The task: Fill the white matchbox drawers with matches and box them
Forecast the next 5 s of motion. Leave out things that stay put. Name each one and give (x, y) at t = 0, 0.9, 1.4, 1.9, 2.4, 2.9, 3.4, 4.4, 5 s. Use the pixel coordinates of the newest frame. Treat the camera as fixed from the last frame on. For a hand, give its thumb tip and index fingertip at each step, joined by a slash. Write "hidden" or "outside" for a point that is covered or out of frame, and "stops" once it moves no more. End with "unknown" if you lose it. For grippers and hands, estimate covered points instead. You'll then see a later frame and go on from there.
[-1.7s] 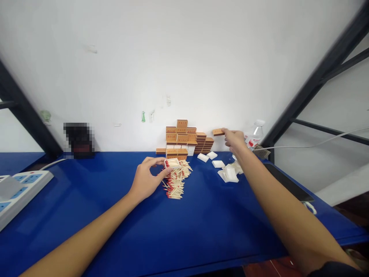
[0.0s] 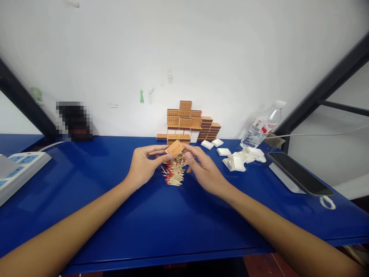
orange matchbox sleeve: (175, 148) (172, 153) (145, 135) (149, 136) stops
white matchbox drawer: (207, 145) (207, 145) (207, 145) (207, 145) (207, 145) (207, 145) (191, 146) (159, 147) (165, 157)
left hand: (174, 157)/(171, 147) (173, 155)/(171, 145) (150, 141)/(144, 135) (153, 138)/(147, 133) (150, 148)/(148, 150) (152, 151)/(152, 153) (165, 161)/(163, 152) (159, 155)/(156, 146) (166, 162)/(164, 154)
right hand: (185, 154)/(180, 144) (180, 163)/(182, 162) (199, 146)/(200, 151) (212, 140)/(211, 144) (219, 127)/(219, 131) (219, 125)/(221, 131) (196, 152)/(198, 154) (178, 156)/(176, 156) (188, 150)/(187, 151)

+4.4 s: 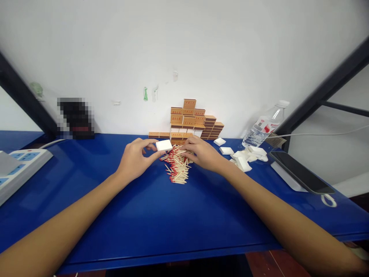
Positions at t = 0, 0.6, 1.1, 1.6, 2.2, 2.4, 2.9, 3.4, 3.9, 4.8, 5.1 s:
white matchbox drawer: (164, 145) (170, 154) (174, 158) (174, 156) (174, 155) (173, 156) (174, 155) (175, 156) (177, 160) stops
bunch of red-tipped matches: hidden (189, 147) (177, 155) (175, 155) (175, 154) hidden hidden hidden hidden hidden hidden
left hand: (163, 153)/(160, 144) (170, 160)/(168, 152) (175, 165)/(172, 156) (174, 161)/(171, 151) (175, 160)/(171, 151) (175, 160)/(172, 151) (174, 159)/(171, 151) (175, 161)/(171, 152) (178, 167)/(174, 154) stops
right hand: (181, 154)/(180, 154) (192, 148)/(191, 149) (184, 156)/(182, 157) (185, 156)/(181, 153) (184, 154)/(179, 153) (183, 156)/(180, 157) (182, 154)/(181, 153) (183, 156)/(179, 156) (182, 159)/(179, 158) (181, 161)/(184, 163) (181, 162)/(182, 164)

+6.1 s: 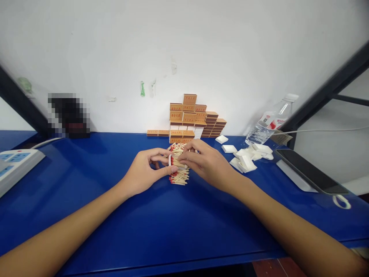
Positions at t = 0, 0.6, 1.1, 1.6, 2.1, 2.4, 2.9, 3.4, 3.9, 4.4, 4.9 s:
white matchbox drawer: (176, 161) (167, 149) (169, 151) (171, 155) (178, 163) (178, 162) stops
bunch of red-tipped matches: hidden (179, 178) (178, 177) (186, 171) (183, 161) (180, 161) (179, 158) hidden hidden hidden hidden
left hand: (179, 168)/(174, 157) (169, 153)/(163, 146) (170, 155)/(164, 148) (173, 158)/(168, 151) (180, 168)/(174, 158) (181, 167)/(175, 158) (179, 164)/(173, 154) (179, 166)/(174, 156) stops
right hand: (183, 162)/(179, 163) (187, 179)/(187, 176) (186, 176)/(188, 176) (195, 170)/(200, 172) (193, 161)/(195, 162) (186, 164)/(186, 164) (188, 156)/(189, 160) (184, 163)/(184, 162) (183, 163)/(187, 164) stops

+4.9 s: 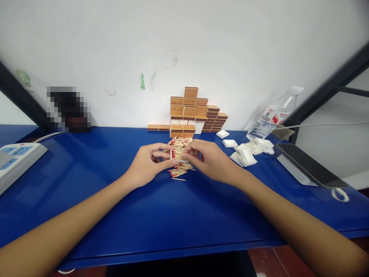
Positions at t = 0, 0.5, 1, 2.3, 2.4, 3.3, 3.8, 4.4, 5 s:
white matchbox drawer: (178, 154) (177, 154) (178, 154) (178, 157) (178, 157) (171, 144) (174, 148) (176, 153) (179, 155)
few red-tipped matches: hidden hidden hidden hidden hidden hidden (185, 166) (190, 153) (186, 148)
left hand: (180, 162)/(174, 152) (180, 160)/(174, 150) (180, 161)/(174, 150) (181, 164)/(176, 152) (181, 165)/(176, 153) (172, 151)/(169, 142) (174, 154)/(170, 145) (178, 160)/(173, 149) (180, 161)/(174, 150)
right hand: (183, 156)/(186, 160) (184, 156)/(185, 159) (182, 158)/(186, 163) (184, 159)/(187, 161) (183, 158)/(186, 161) (190, 156)/(193, 157) (191, 168)/(195, 169) (193, 155)/(197, 156) (186, 149)/(190, 150)

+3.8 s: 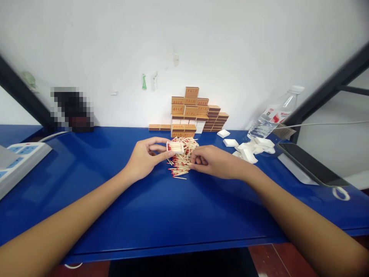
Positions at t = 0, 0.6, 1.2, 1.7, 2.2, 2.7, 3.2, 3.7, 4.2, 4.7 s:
white matchbox drawer: (175, 147) (178, 152) (180, 154) (178, 152) (181, 155) stops
few red-tipped matches: (186, 165) (191, 151) (187, 147) (189, 147) (186, 147) hidden hidden hidden hidden hidden
left hand: (176, 153)/(171, 144) (179, 158)/(174, 147) (181, 160)/(176, 149) (179, 157)/(175, 147) (182, 162)/(177, 150) stops
right hand: (192, 166)/(197, 168) (194, 154)/(198, 155) (187, 148)/(191, 149) (189, 151)/(195, 154) (185, 151)/(190, 154) (188, 157)/(191, 159) (184, 157)/(189, 158) (184, 157)/(189, 158) (185, 155)/(187, 157) (184, 158)/(185, 158)

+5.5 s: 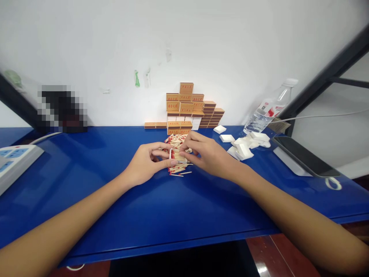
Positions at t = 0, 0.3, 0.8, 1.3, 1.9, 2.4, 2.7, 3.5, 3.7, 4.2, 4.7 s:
white matchbox drawer: (177, 155) (167, 139) (171, 144) (175, 151) (175, 148) (171, 144) (172, 145) (176, 154) (176, 153) (174, 149) (176, 153)
few red-tipped matches: hidden hidden hidden hidden hidden (180, 171) (181, 170) (177, 154) (177, 153) hidden hidden
left hand: (179, 161)/(175, 150) (168, 146)/(164, 138) (171, 149)/(167, 141) (176, 157)/(172, 146) (175, 155)/(171, 144) (170, 150)/(166, 141) (172, 151)/(168, 142) (178, 161)/(173, 149) (178, 161)/(173, 149) (175, 154)/(170, 144) (176, 157)/(171, 147)
right hand: (183, 152)/(183, 155) (184, 157)/(186, 159) (184, 169)/(182, 171) (185, 152)/(178, 148) (181, 147)/(181, 147) (189, 174)/(189, 171) (189, 172)/(193, 173) (182, 156)/(186, 159) (182, 155)/(185, 158) (187, 160)/(190, 160) (192, 167)/(196, 169)

